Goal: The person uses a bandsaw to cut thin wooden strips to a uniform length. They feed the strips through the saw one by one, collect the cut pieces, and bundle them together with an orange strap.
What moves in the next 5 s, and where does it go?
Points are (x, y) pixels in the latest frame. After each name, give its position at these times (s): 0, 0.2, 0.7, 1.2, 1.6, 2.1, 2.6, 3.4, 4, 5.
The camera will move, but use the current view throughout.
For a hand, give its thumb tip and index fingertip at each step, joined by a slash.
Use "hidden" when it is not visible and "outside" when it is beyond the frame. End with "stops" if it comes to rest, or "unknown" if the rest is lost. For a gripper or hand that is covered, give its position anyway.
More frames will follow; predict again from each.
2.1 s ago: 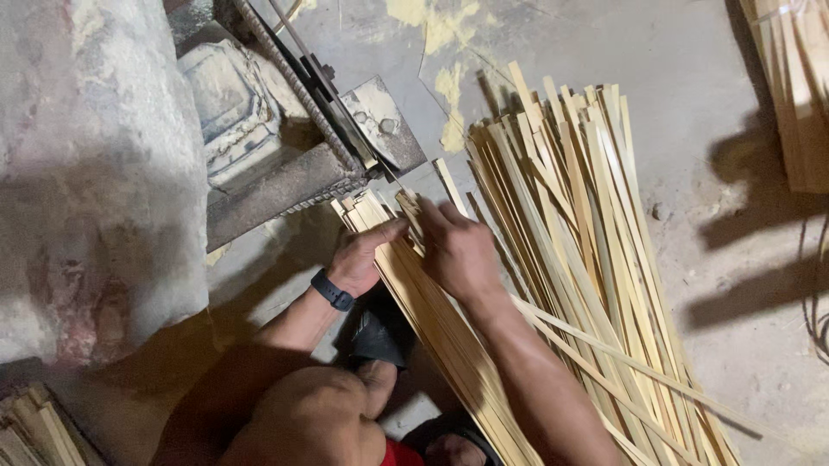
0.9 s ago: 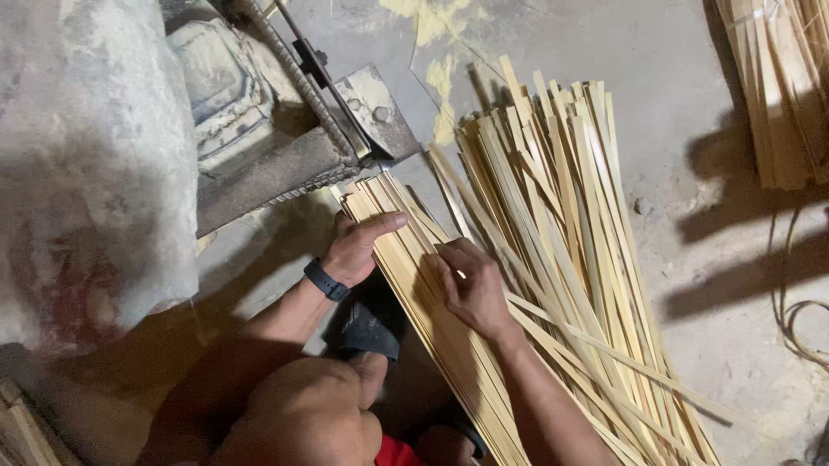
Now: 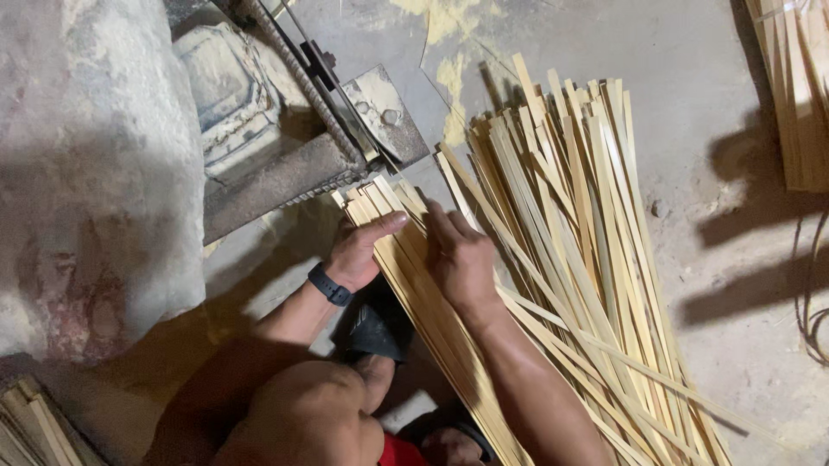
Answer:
left hand: (397, 219)/(402, 212) (387, 219)/(403, 211) (403, 217)/(411, 202) (396, 221)/(406, 215) (398, 217)/(411, 219) (399, 228)/(404, 220) (392, 221)/(405, 216) (395, 224)/(406, 220) (410, 215)/(421, 212) (409, 224)/(413, 215)
right hand: (431, 223)/(428, 199) (409, 214)/(407, 176) (454, 246)/(446, 224) (438, 229)/(431, 198) (446, 237)/(438, 219) (445, 238)/(442, 209) (425, 227)/(425, 204) (429, 227)/(424, 207) (451, 257)/(448, 237) (448, 261)/(447, 243)

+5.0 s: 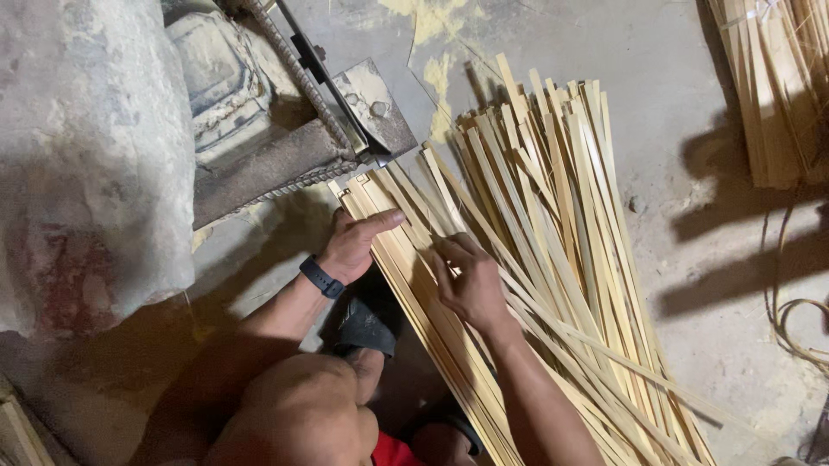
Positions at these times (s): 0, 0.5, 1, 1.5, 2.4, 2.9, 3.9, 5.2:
left hand: (397, 218)/(401, 210) (376, 222)/(387, 215) (390, 224)/(394, 207) (392, 219)/(399, 215) (392, 220)/(399, 216) (385, 214)/(390, 213) (401, 220)/(395, 221) (378, 228)/(395, 215)
right hand: (436, 253)/(434, 236) (388, 211)/(394, 169) (435, 230)/(429, 212) (442, 237)/(438, 212) (445, 254)/(451, 228) (461, 248)/(447, 239) (443, 261)/(446, 239) (423, 223)/(419, 199)

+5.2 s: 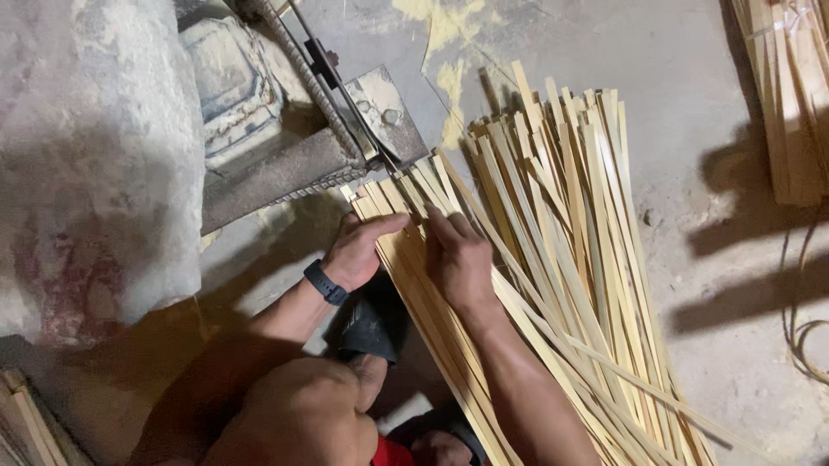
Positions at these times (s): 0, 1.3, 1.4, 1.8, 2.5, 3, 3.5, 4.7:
right hand: (432, 231)/(429, 208) (425, 220)/(414, 191) (396, 230)/(407, 183) (476, 265)/(465, 235) (439, 247)/(435, 220) (434, 235)/(432, 206) (413, 226)/(414, 204) (398, 232)/(407, 188)

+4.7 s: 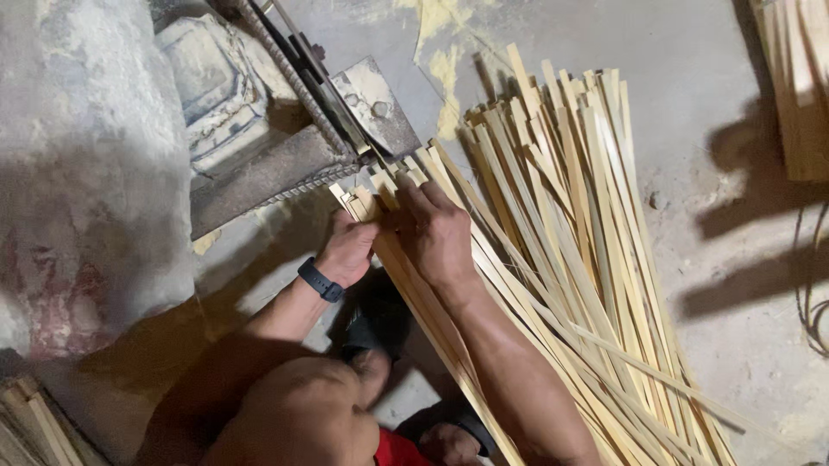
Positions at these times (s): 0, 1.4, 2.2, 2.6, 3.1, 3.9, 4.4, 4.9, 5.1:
left hand: (385, 224)/(388, 212) (396, 221)/(403, 214) (396, 232)/(398, 222) (385, 219)/(391, 210) (397, 217)/(405, 210) (401, 214)/(406, 207) (392, 223)/(394, 218) (393, 227)/(392, 218) (386, 224)/(375, 219)
right hand: (396, 225)/(403, 180) (437, 261)/(436, 237) (432, 230)/(428, 213) (408, 209)/(401, 183) (437, 232)/(430, 214) (443, 246)/(440, 228) (428, 229)/(423, 202) (417, 221)/(417, 193) (387, 208)/(399, 177)

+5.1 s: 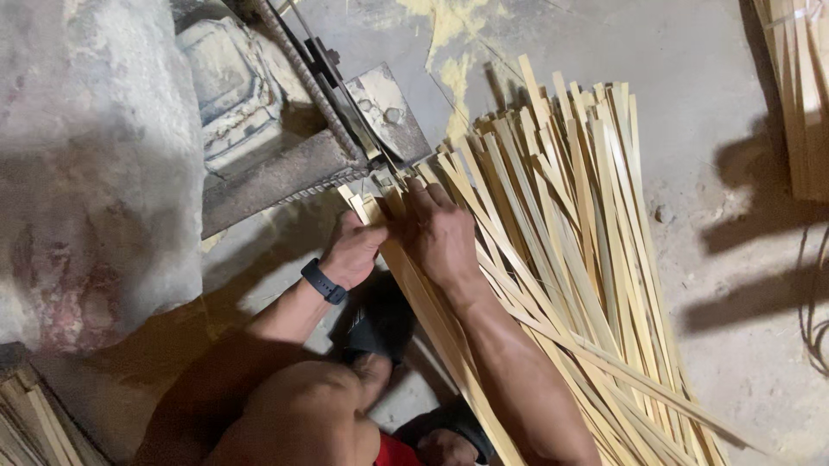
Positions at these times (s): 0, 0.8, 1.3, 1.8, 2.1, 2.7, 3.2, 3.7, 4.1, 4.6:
left hand: (392, 228)/(381, 223) (405, 230)/(404, 223) (396, 224)/(396, 224) (393, 236)/(400, 215) (393, 226)/(392, 225) (393, 233)/(407, 217) (407, 224)/(410, 227) (391, 216)/(395, 208) (404, 211)/(408, 210) (396, 225)/(399, 224)
right hand: (394, 213)/(407, 183) (440, 234)/(437, 224) (444, 239)/(443, 220) (426, 224)/(425, 201) (419, 222)/(415, 209) (404, 222)/(407, 200) (443, 276)/(442, 258) (412, 213)/(417, 185) (457, 268)/(471, 236) (399, 220)/(409, 196)

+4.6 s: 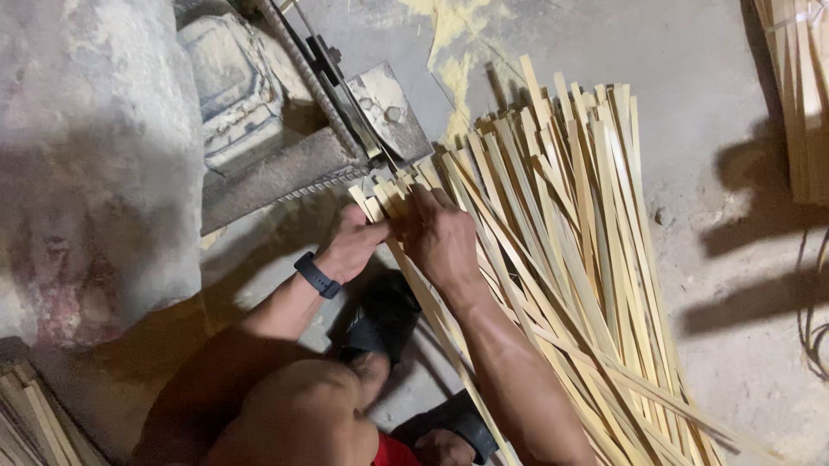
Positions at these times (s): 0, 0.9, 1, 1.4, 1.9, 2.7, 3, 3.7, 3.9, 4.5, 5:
small bunch of wooden strips: (440, 326) (442, 326) (443, 329) (456, 330) (458, 324) (462, 316) (480, 332) hidden hidden hidden hidden
large pile of wooden strips: (580, 285) (580, 285) (580, 285) (580, 285) (580, 285) (580, 285) (580, 285) (580, 285) (580, 285) (556, 356) (550, 385)
left hand: (396, 224)/(399, 224) (393, 223)/(404, 213) (399, 217)/(405, 213) (413, 223)/(419, 212) (406, 226)/(412, 221) (396, 225)/(411, 213) (418, 209)/(430, 206) (419, 257)/(411, 276) (488, 319)/(473, 318) (600, 388)/(660, 334) (545, 408)/(555, 342)
right hand: (399, 219)/(409, 195) (391, 222)/(401, 202) (423, 230)/(422, 206) (444, 245)/(439, 223) (446, 243)/(447, 217) (402, 222)/(413, 184) (454, 266)/(454, 243) (443, 270)/(451, 241) (490, 329)/(504, 323) (493, 373)/(480, 364) (513, 392)/(500, 356)

